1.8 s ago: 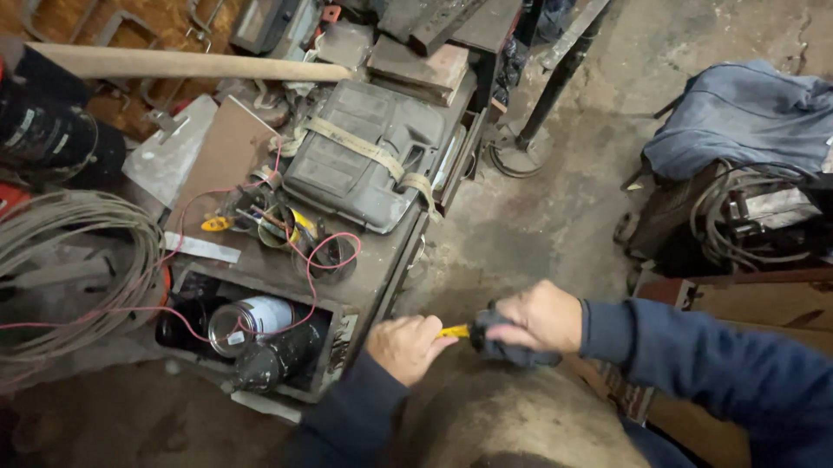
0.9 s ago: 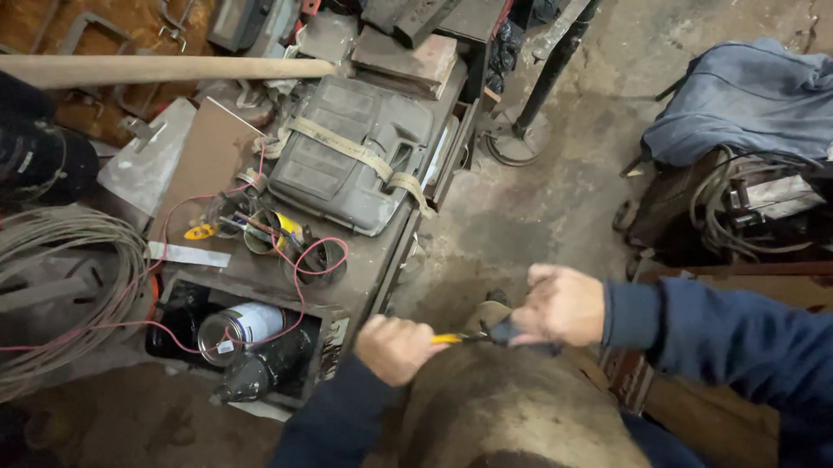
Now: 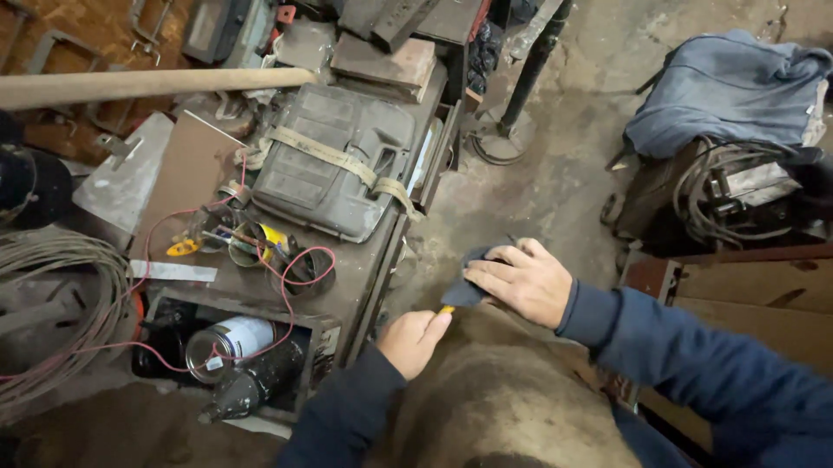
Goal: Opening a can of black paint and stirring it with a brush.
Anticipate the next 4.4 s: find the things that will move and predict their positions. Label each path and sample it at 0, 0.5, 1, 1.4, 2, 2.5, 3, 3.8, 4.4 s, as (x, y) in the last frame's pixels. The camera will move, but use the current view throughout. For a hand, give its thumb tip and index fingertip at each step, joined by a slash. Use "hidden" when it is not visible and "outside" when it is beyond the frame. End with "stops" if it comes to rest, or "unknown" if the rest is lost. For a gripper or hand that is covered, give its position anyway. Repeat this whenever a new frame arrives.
yellow-handled paintbrush: (446, 311) (448, 320) (435, 333) (454, 300) (454, 297) (460, 302) (317, 429) (177, 391) (191, 377)
dark rag: (470, 281) (493, 320) (495, 340) (477, 271) (481, 254) (498, 268) (354, 347) hidden hidden
can of black paint: (230, 346) (230, 346) (230, 346) (230, 346) (230, 346) (230, 346) (230, 346) (218, 351) (223, 361)
left hand: (446, 314)/(435, 335) (444, 319)/(420, 326) (442, 333)/(416, 337) (443, 312)/(444, 331) (439, 309)/(445, 341) (442, 314)/(441, 330) (326, 439)/(339, 437) (225, 378)/(180, 391) (248, 362)/(195, 375)
right hand: (491, 293)/(467, 269) (490, 321)/(497, 299) (485, 336)/(496, 314) (479, 263)/(489, 251) (504, 252)/(488, 243) (505, 264)/(500, 262) (365, 336)/(345, 328) (290, 353)/(276, 347) (239, 335)/(212, 339)

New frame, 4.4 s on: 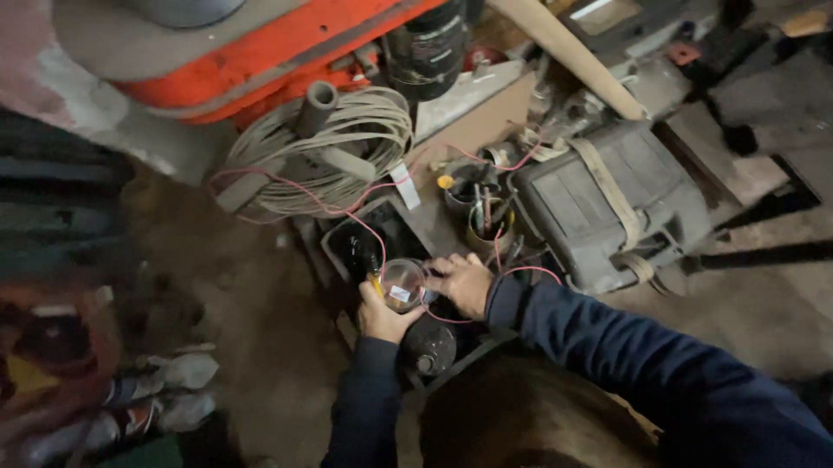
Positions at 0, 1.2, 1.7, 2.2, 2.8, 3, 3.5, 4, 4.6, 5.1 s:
yellow-handled paintbrush: (375, 279) (265, 387) (279, 391) (282, 399) (283, 418) (282, 419) (281, 402) (289, 418) (290, 428) (295, 422)
can of black paint: (402, 286) (325, 358) (336, 366) (340, 370) (337, 385) (334, 385) (332, 375) (340, 389) (339, 400) (344, 395)
round metal can lid: (401, 285) (309, 369) (323, 376) (327, 379) (324, 393) (322, 396) (320, 381) (329, 397) (328, 408) (334, 403)
dark paint-stained plastic bottle: (428, 348) (428, 348) (397, 285) (408, 284) stops
left hand: (424, 307)/(378, 281) (353, 378)/(278, 366) (361, 388)/(294, 384) (365, 389)/(299, 391) (363, 406)/(297, 412) (359, 406)/(298, 412) (356, 391)/(291, 396) (366, 405)/(299, 403) (366, 418)/(293, 414) (371, 412)/(308, 417)
right hand: (452, 288)/(429, 272) (434, 245)/(419, 253) (411, 316)/(412, 262) (421, 261)/(415, 240) (414, 217)/(394, 221) (418, 227)/(394, 240) (434, 236)/(405, 254) (425, 248)/(401, 268) (416, 245)/(398, 263) (456, 209)/(471, 208)

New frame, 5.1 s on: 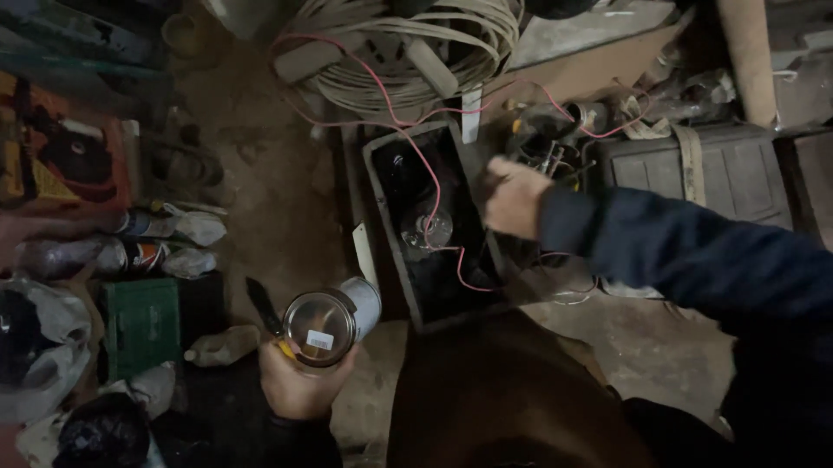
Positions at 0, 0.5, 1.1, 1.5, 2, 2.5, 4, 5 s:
yellow-handled paintbrush: (277, 334) (281, 318) (276, 329) (279, 317) (286, 310) (280, 308) outside outside
can of black paint: (331, 322) (334, 310) (330, 321) (332, 312) (338, 305) (334, 310) outside outside
round metal can lid: (319, 329) (321, 317) (317, 325) (318, 317) (323, 309) (319, 312) outside outside
long flat metal file: hidden (551, 236) hidden hidden hidden (582, 287) outside outside
left hand: (352, 347)/(290, 333) (352, 340)/(291, 314) (350, 348)/(287, 317) (349, 342)/(290, 322) (353, 334)/(293, 298) (348, 343)/(290, 284) outside outside
right hand: (504, 169)/(521, 175) (594, 254)/(581, 234) (473, 242)/(479, 236) (466, 245)/(479, 236) (498, 274)/(505, 258) (582, 313)/(595, 302) outside outside

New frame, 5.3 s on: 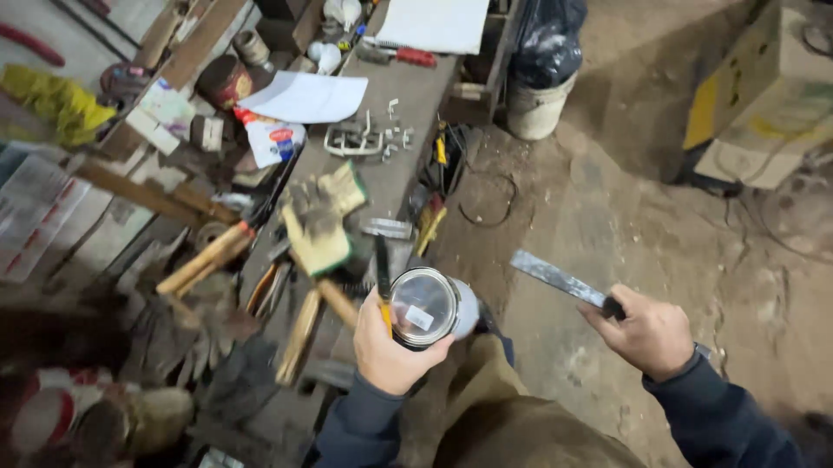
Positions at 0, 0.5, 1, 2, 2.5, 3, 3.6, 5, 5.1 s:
yellow-handled paintbrush: (385, 299) (402, 63) (388, 42) (356, 105) (361, 101) stops
can of black paint: (432, 308) (433, 85) (418, 49) (414, 50) stops
round metal can lid: (422, 307) (428, 82) (417, 47) (413, 49) stops
long flat metal file: (583, 291) (558, 98) (512, 21) (446, 20) (424, 34) (415, 47) (372, 85) (386, 121) (390, 123)
left hand: (447, 337)/(392, 282) (448, 88)/(402, 59) (420, 49)/(383, 50) (362, 121)/(345, 114) (413, 78)/(392, 60) (414, 83)/(404, 80) (406, 49)/(397, 64) (410, 71)/(408, 80) (409, 72)/(409, 79)
right hand: (583, 309)/(615, 313) (557, 113)/(576, 109) (517, 31)/(524, 26) (445, 30)/(443, 21) (411, 36)/(405, 33) (428, 11)/(414, 17) (426, 54)/(387, 18) stops

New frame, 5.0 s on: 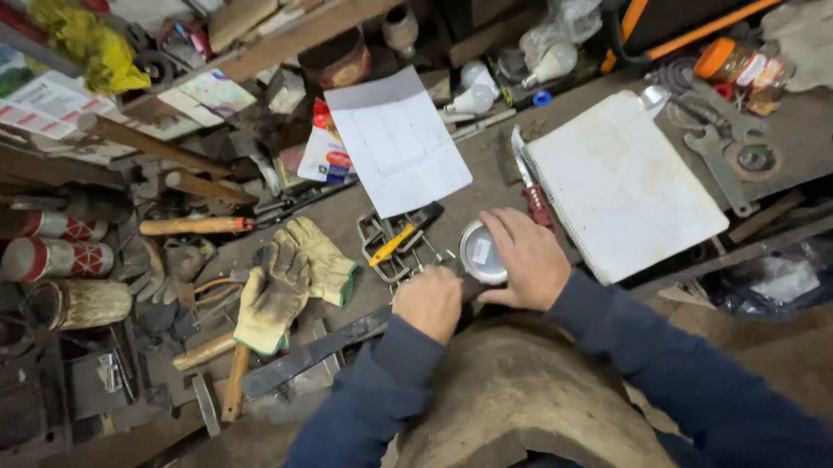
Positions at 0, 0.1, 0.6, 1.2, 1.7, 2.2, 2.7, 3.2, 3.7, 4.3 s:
long flat metal file: (354, 334) (354, 340) (356, 318) (327, 304) (334, 323) (350, 315) (338, 312) (349, 302) (322, 317) (328, 344)
left hand: (452, 284)/(442, 288) (450, 284)/(445, 287) (441, 284)/(435, 275) (433, 285)/(430, 284) (441, 284)/(432, 284) (437, 285)/(433, 270) (442, 277)/(437, 281) (438, 279)/(430, 270) (435, 285)/(429, 286) (442, 288)/(433, 293)
right hand: (481, 293)/(488, 209) (483, 293)/(489, 214) (477, 296)/(483, 219) (467, 292)/(489, 221) (474, 292)/(484, 218) (470, 296)/(490, 215) (475, 294)/(497, 223) (478, 294)/(489, 219) (478, 296)/(492, 228) (476, 288)/(499, 227)

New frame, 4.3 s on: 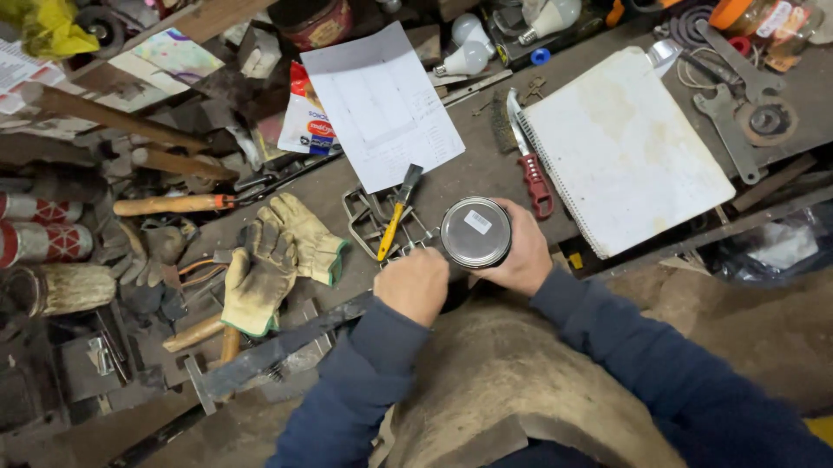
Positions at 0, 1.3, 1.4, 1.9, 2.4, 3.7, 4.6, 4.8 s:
can of black paint: (476, 235) (465, 240) (467, 237) (474, 241) (474, 263) (497, 290) (485, 287) (469, 291)
round metal can lid: (475, 233) (469, 237) (475, 242) (541, 207) (525, 206) (490, 191) stops
long flat metal file: (315, 328) (267, 248) stops
left hand: (434, 266)/(425, 271) (464, 270)/(444, 210) (473, 263)/(453, 208) (480, 273)/(451, 209) (480, 294)/(448, 227) (484, 323)/(488, 241) (473, 327)/(454, 253) (450, 327)/(438, 251)
right hand: (470, 265)/(495, 201) (438, 253)/(458, 207) (442, 256)/(463, 211) (517, 222)/(520, 178) (552, 182)/(514, 176) (500, 311)/(509, 243) (491, 334)/(492, 267) (467, 340)/(468, 284)

